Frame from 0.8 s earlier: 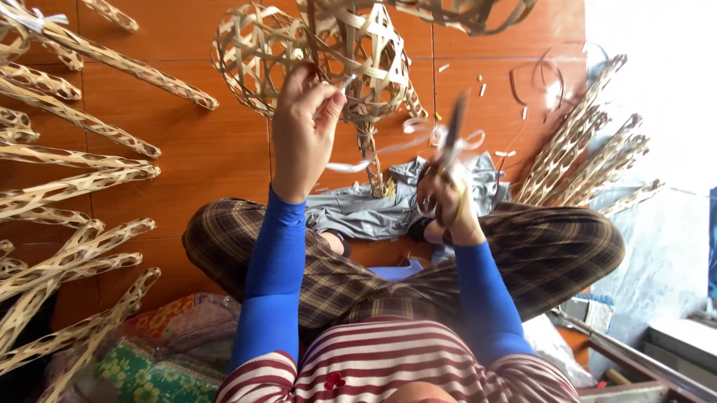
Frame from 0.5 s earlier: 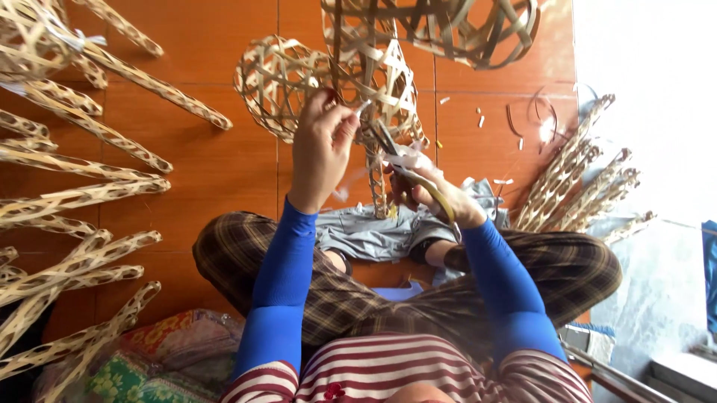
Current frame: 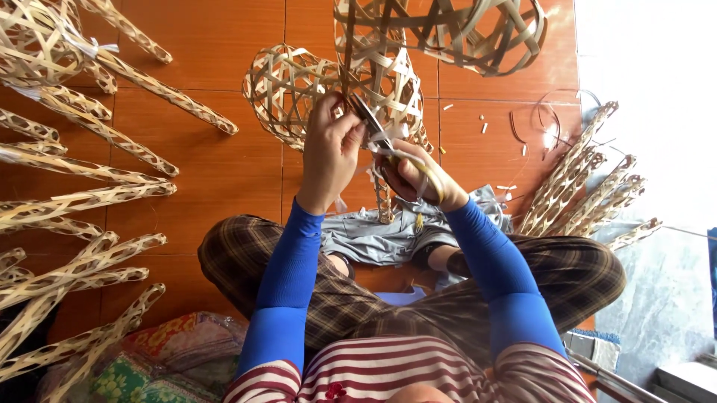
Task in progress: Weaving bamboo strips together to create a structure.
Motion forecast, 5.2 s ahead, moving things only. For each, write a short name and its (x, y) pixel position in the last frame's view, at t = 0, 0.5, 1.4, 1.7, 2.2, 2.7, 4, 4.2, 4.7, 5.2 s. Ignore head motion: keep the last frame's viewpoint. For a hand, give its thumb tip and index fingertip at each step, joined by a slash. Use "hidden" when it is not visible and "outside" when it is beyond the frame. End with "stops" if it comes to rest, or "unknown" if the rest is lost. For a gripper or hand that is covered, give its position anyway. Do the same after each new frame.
metal scissors: (385, 143) (452, 195) hidden hidden hidden (456, 193) stops
white plastic tying ribbon: (391, 154) (414, 147) (395, 158) (391, 160) (399, 163) (408, 163) (390, 143) (391, 159) (369, 176) (374, 176)
left hand: (366, 124)/(360, 123) (345, 123)/(345, 125) (382, 168)/(379, 154) (374, 137)/(370, 118) (368, 128)/(379, 102) (371, 129)/(385, 127) (381, 150)/(379, 149) (386, 151)/(378, 144) (383, 150)/(377, 144) (382, 143)/(369, 140)
right hand: (405, 170)/(378, 165) (454, 192)/(456, 192) (406, 179)/(411, 181) (418, 144)/(426, 151) (398, 118)/(412, 120) (393, 121)/(394, 126) (394, 152)/(394, 138) (378, 187)/(376, 182) (392, 151)/(390, 144) (385, 147)/(374, 134)

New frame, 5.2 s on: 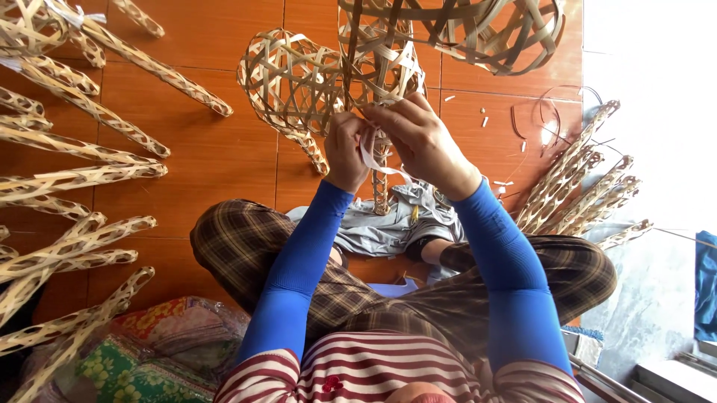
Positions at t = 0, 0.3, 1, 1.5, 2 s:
white plastic tying ribbon: (369, 158) (365, 164) (361, 157) (374, 155) (379, 147)
right hand: (381, 128)/(370, 112) (384, 132)/(380, 119) (393, 122)/(393, 119) (369, 125)/(370, 109) (382, 141)/(385, 138)

